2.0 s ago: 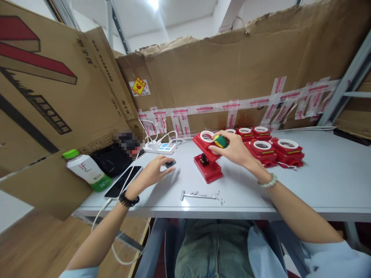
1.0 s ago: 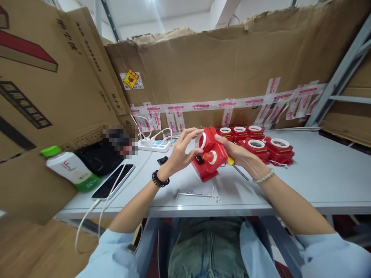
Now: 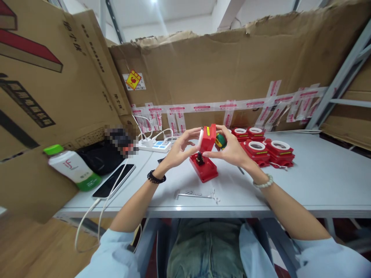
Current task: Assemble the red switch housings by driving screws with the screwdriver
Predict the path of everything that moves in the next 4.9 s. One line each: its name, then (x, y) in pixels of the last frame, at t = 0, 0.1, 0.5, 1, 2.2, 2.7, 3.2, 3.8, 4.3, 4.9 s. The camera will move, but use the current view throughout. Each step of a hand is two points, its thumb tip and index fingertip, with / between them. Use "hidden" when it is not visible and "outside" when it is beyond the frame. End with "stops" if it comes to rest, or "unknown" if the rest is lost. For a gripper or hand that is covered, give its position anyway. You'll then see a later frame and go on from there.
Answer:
green and yellow screwdriver: (222, 142) (221, 141) (212, 147) (219, 141) (213, 147) (218, 146) (222, 142) (216, 153) (216, 151) (226, 150)
red housing cover: (208, 139) (207, 139) (199, 150) (207, 140) (201, 147) (206, 140) (204, 143) (203, 158) (202, 156) (209, 156)
white plastic ring: (201, 140) (200, 139) (191, 149) (200, 140) (183, 150) (152, 161) stops
left hand: (200, 146)/(201, 129) (199, 143)/(201, 131) (195, 134)/(196, 151) (202, 148)/(203, 131) (182, 137)/(183, 154) (158, 161)/(154, 158) (201, 159)/(201, 132) (192, 163)/(205, 150) (196, 151)/(199, 147) (201, 164)/(207, 141)
right hand: (204, 155)/(209, 127) (204, 156)/(209, 127) (210, 152)/(197, 138) (206, 150)/(208, 129) (207, 150)/(201, 135) (203, 154)/(209, 128) (204, 149)/(213, 128) (208, 166)/(211, 154) (209, 157)/(211, 154) (209, 139)/(212, 136)

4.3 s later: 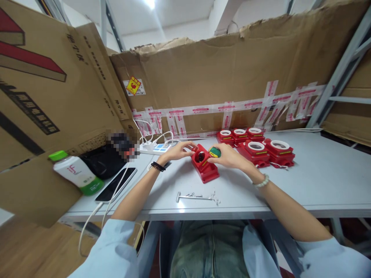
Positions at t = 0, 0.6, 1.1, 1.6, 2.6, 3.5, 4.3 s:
green and yellow screwdriver: (216, 153) (225, 151) (219, 152) (218, 155) (253, 136) (225, 147) (218, 153)
red housing cover: (201, 158) (208, 157) (204, 160) (207, 164) (182, 144) (178, 143) (178, 143)
red housing base with black switch: (207, 172) (207, 172) (207, 172) (209, 174) (183, 150) (179, 150) (179, 150)
red switch housing with white ring: (254, 152) (254, 152) (254, 152) (254, 152) (254, 155) (201, 163) (196, 154)
left hand: (196, 153)/(198, 149) (201, 166)/(205, 143) (200, 157)/(199, 153) (214, 174)/(208, 156) (186, 155)/(185, 142) (199, 174)/(203, 153) (196, 165)/(197, 145)
right hand: (209, 159)/(210, 156) (208, 141)/(211, 138) (207, 151)/(212, 153) (204, 155)/(210, 158) (249, 148)/(253, 138) (210, 153)/(218, 154) (212, 159)/(215, 162)

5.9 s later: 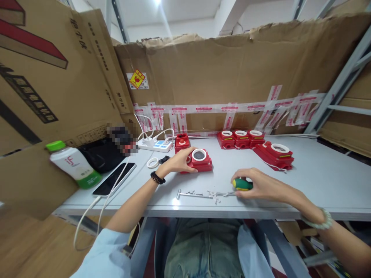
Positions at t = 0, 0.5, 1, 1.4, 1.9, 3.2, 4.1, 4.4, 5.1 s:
green and yellow screwdriver: (243, 185) (220, 140) (220, 144) (218, 143) (211, 143) (216, 144) (216, 143) (218, 141) (225, 137)
red switch housing with white ring: (199, 161) (200, 166) (200, 166) (200, 166) (199, 166) (202, 168) stops
left hand: (198, 171)/(201, 152) (207, 173)/(209, 153) (208, 173)/(209, 154) (208, 174)/(209, 154) (207, 174)/(208, 155) (221, 159)/(216, 159) (220, 163)/(213, 156) (215, 166)/(209, 166) (204, 192)/(205, 194)
right hand: (239, 191)/(238, 189) (217, 120)/(221, 125) (216, 126)/(221, 130) (212, 130)/(215, 128) (203, 141)/(203, 134) (207, 133)/(208, 128) (208, 132)/(209, 127) (209, 129)/(211, 125) (218, 122)/(220, 118)

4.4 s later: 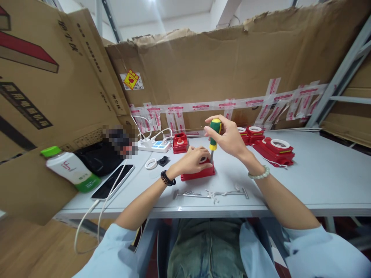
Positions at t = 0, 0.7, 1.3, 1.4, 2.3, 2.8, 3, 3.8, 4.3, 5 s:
green and yellow screwdriver: (214, 139) (220, 135) (212, 136) (213, 136) (209, 136) (207, 137) stops
left hand: (213, 165)/(207, 165) (203, 193)/(204, 194) (209, 172)/(206, 153) (209, 172)/(206, 154) (209, 172)/(207, 154) (208, 169)/(208, 151) (209, 148)/(210, 150) (212, 148)/(206, 148) (211, 148)/(210, 148) (211, 147)/(209, 147)
right hand: (204, 128)/(206, 124) (213, 120)/(215, 116) (208, 124)/(212, 123) (208, 124)/(212, 123) (203, 125)/(207, 123) (204, 135)/(197, 126) (204, 130)/(203, 123) (199, 127)/(204, 121) (200, 125)/(204, 120) (198, 126)/(201, 123)

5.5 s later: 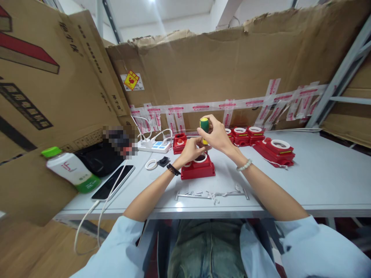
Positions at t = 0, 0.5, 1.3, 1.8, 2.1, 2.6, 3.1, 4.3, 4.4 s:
green and yellow screwdriver: (205, 136) (208, 132) (218, 131) (216, 133) (216, 133) (209, 136) (202, 149) stops
red switch housing with white ring: (198, 168) (198, 168) (198, 168) (198, 168) (198, 168) (203, 166) (214, 168) stops
left hand: (212, 147)/(206, 148) (211, 149)/(209, 148) (202, 192)/(205, 191) (185, 193)/(187, 189) (185, 199)/(186, 194) (199, 176)/(197, 158) (211, 178)/(206, 165) stops
right hand: (199, 129)/(201, 123) (202, 124)/(205, 121) (213, 120)/(219, 115) (209, 125)/(215, 118) (208, 124)/(215, 119) (203, 127)/(210, 118) (195, 142)/(199, 133) (194, 142)/(200, 134) (192, 143)/(197, 134)

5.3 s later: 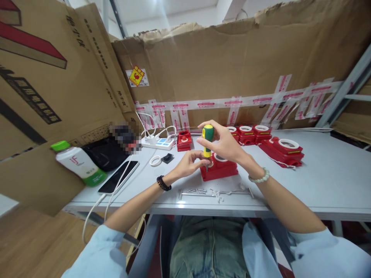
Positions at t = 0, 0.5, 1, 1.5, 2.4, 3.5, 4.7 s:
green and yellow screwdriver: (208, 145) (206, 146) (207, 147) (210, 146) (208, 145) (218, 133) (201, 139)
left hand: (212, 162)/(210, 164) (212, 164)/(213, 162) (213, 166)/(212, 164) (215, 165)/(209, 165) (216, 166)/(211, 161) (204, 167)/(204, 166) (207, 174)/(202, 166)
right hand: (197, 140)/(198, 130) (199, 141)/(197, 129) (198, 143)/(197, 133) (198, 140)/(202, 131) (198, 141)/(202, 132) (214, 123)/(215, 114) (194, 135)/(200, 128)

